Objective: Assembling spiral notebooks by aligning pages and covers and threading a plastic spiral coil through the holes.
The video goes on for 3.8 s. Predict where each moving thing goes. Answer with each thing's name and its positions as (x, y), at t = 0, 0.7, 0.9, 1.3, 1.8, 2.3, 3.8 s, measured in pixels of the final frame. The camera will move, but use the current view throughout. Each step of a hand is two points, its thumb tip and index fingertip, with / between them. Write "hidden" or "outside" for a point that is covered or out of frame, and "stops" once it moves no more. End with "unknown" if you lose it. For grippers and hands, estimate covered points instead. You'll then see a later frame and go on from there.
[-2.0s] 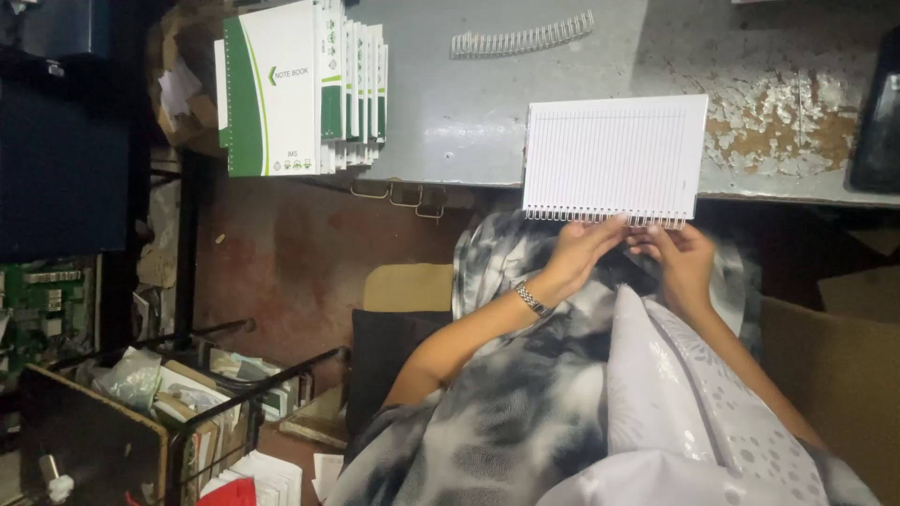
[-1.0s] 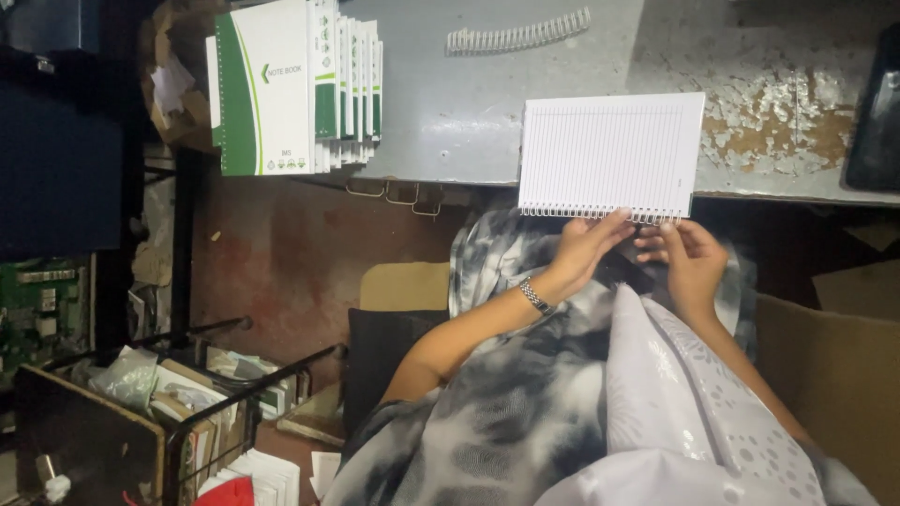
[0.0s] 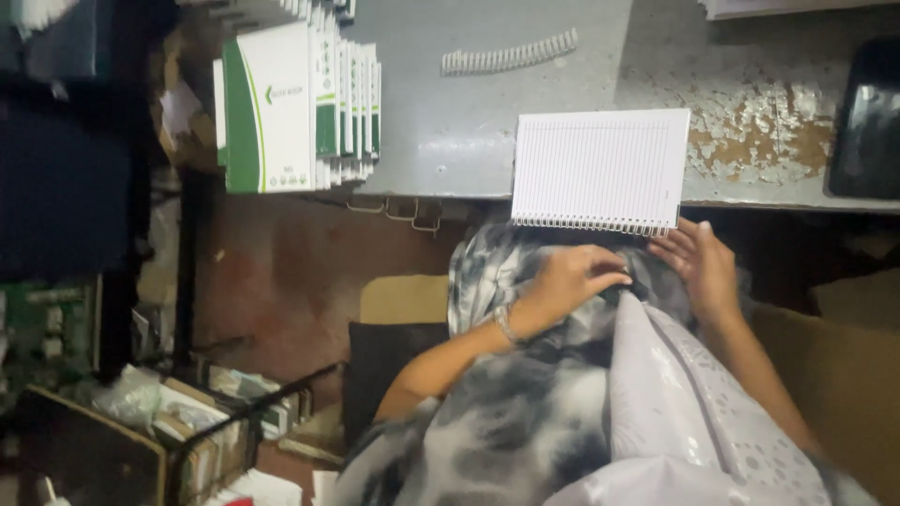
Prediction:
spiral-bound lined notebook: (599, 170) (617, 145) (612, 206) (607, 233) (606, 230) (603, 239) (642, 229)
left hand: (627, 279)/(624, 264) (555, 174)/(552, 146) (556, 220)/(558, 198) (541, 213)/(539, 207) (536, 194)/(532, 185) (530, 188)/(529, 214) (537, 232)/(562, 230)
right hand: (702, 223)/(670, 222) (654, 233)/(676, 186) (645, 239)/(648, 209) (640, 255)/(646, 229) (628, 253)/(642, 226) (633, 257)/(641, 236) (686, 249)/(720, 266)

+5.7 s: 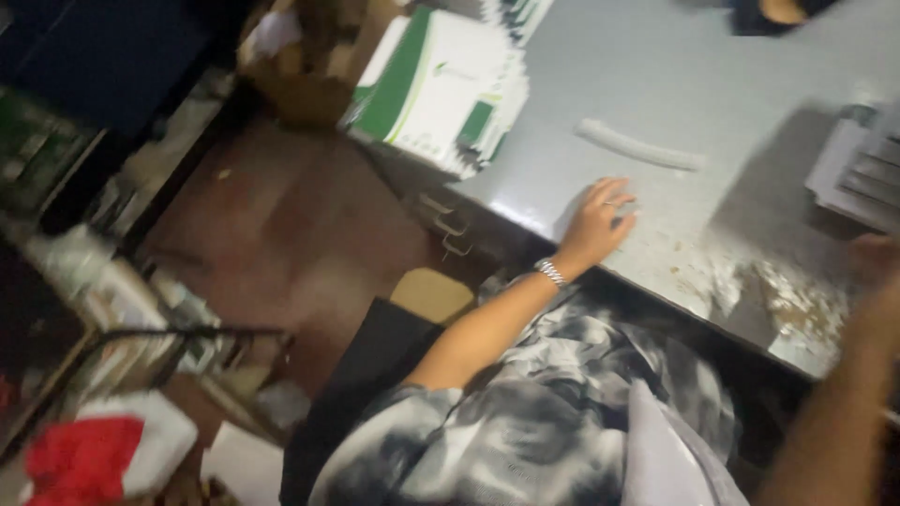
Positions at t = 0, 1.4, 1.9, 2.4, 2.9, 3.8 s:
unbound lined pages with green and white cover: (429, 84) (509, 138) (752, 276) (646, 299) (633, 297) (641, 316)
white punched back cover: hidden hidden hidden (652, 292) (643, 293) (708, 334)
left hand: (633, 214)/(632, 202) (478, 214)/(454, 196) (663, 328)/(653, 323) (574, 263)/(617, 274) (582, 257)/(596, 260) (604, 303)/(611, 290)

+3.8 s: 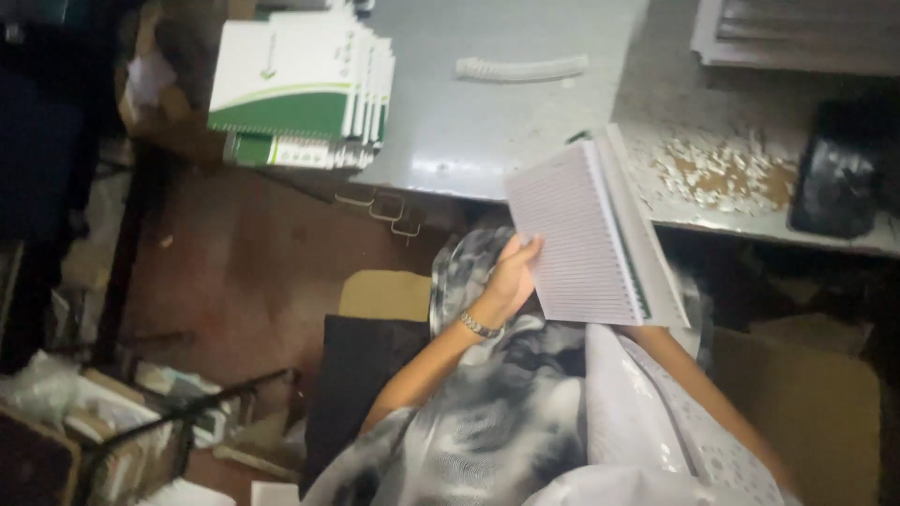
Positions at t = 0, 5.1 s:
unbound lined pages with green and white cover: (577, 239) (522, 154)
white punched back cover: (644, 232) (568, 136)
left hand: (540, 239)/(546, 223) (511, 196)/(486, 157)

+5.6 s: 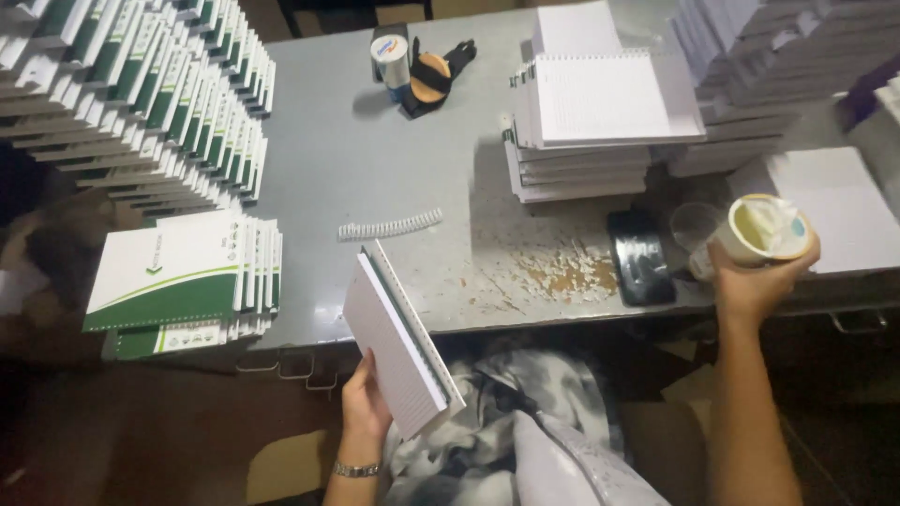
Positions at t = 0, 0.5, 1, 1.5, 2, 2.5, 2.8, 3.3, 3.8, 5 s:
unbound lined pages with green and white cover: (397, 342) (401, 346) (398, 352) (390, 362) (358, 349) (348, 360) (368, 367) (377, 361) (399, 360) (461, 351)
white punched back cover: (422, 330) (426, 332) (424, 338) (417, 349) (406, 350) (396, 350) (390, 351) (409, 344) (428, 349) (512, 335)
tall drink cup with yellow rim: (752, 238) (730, 211) (729, 225) (729, 225) (729, 225) (729, 225) (729, 225) (729, 225) (729, 225) hidden
left hand: (369, 352)/(383, 344) (375, 353)/(388, 342) (370, 356)/(385, 345) (362, 371)/(375, 361) (339, 381)/(354, 368) (341, 382)/(357, 360) (345, 382)/(360, 371) (350, 372)/(359, 363) (369, 371)/(382, 360) (439, 348)/(421, 339)
right hand: (714, 238)/(804, 227) (694, 211)/(776, 202) (843, 324)/(804, 269) (664, 450)/(675, 465) outside/(483, 395) (506, 279)/(451, 244) (577, 218)/(528, 212) (545, 406)/(571, 389) (620, 279)/(674, 257) (522, 355)/(514, 339)

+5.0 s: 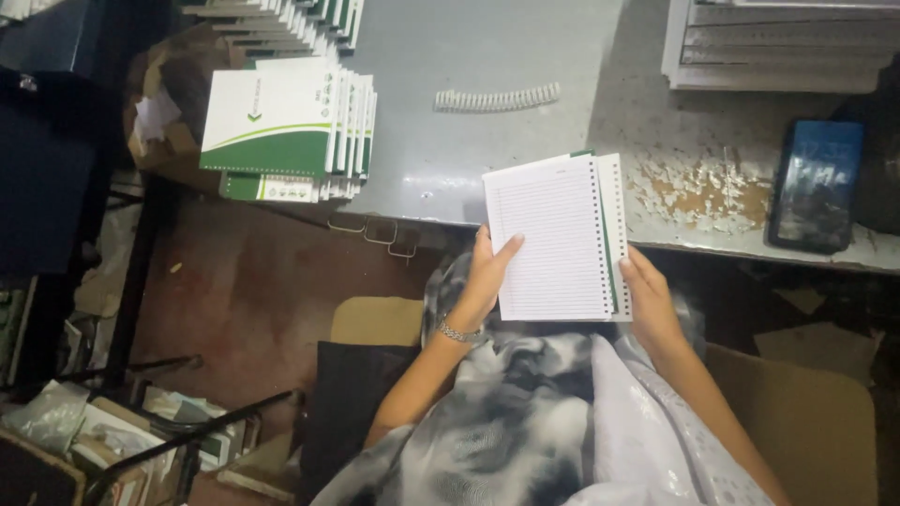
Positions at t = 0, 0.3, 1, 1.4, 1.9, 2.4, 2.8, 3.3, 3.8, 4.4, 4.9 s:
unbound lined pages with green and white cover: (550, 239) (548, 239) (546, 237) (541, 242) (542, 256) (544, 253) (534, 263) (533, 279) (532, 275) (514, 240) (452, 237)
white punched back cover: (613, 233) (613, 227) (624, 228) (621, 229) (614, 227) (620, 229) (642, 241) (633, 254) (634, 251) (652, 226) (660, 222)
left hand: (526, 233)/(507, 218) (518, 233)/(499, 218) (495, 224)/(499, 214) (486, 228)/(494, 217) (489, 239)/(483, 218) (489, 239)/(485, 215) (464, 259)/(463, 228) (459, 274)/(458, 244) (458, 269)/(459, 241) (454, 242)/(454, 225) (392, 247)/(403, 227)
right hand: (619, 258)/(613, 238) (622, 257)/(619, 237) (636, 256)/(634, 234) (641, 259)/(636, 235) (622, 263)/(616, 241) (629, 266)/(624, 240) (644, 290)/(637, 263) (638, 304)/(631, 269) (638, 306)/(629, 274) (688, 286)/(698, 276) (707, 281)/(709, 263)

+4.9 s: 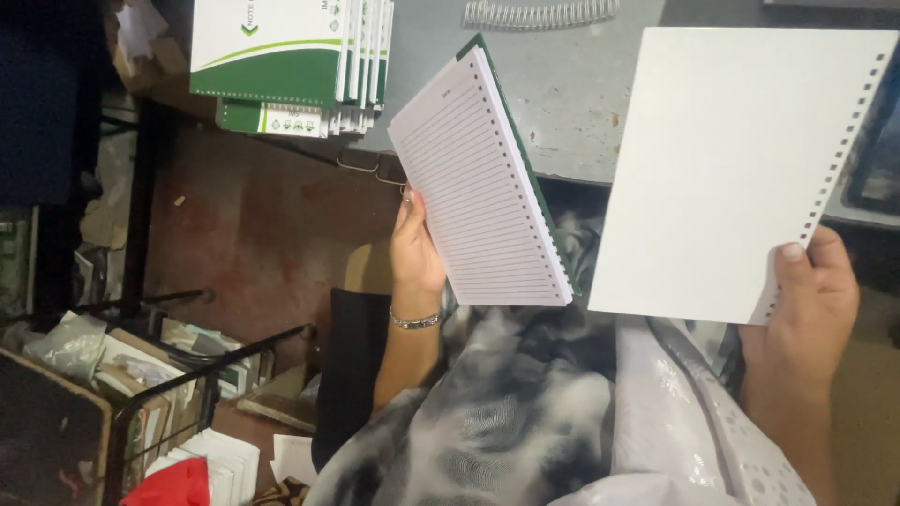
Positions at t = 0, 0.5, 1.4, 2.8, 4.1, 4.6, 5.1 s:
unbound lined pages with green and white cover: (481, 183) (499, 193) (526, 199) (599, 235) (634, 161) (610, 161) (596, 148)
white punched back cover: (734, 174) (738, 126) (688, 152) (692, 260) hidden hidden hidden
left hand: (413, 192)/(425, 170) (436, 190)/(455, 169) (470, 189)/(488, 174) (547, 197)/(561, 178) (549, 155)/(558, 152) (545, 190)/(533, 183) (524, 174)/(522, 186)
right hand: (784, 247)/(788, 225) (761, 248)/(727, 231) (750, 209)/(809, 193) (663, 148)/(639, 142) (688, 161)/(667, 150) (655, 184)/(650, 188) outside

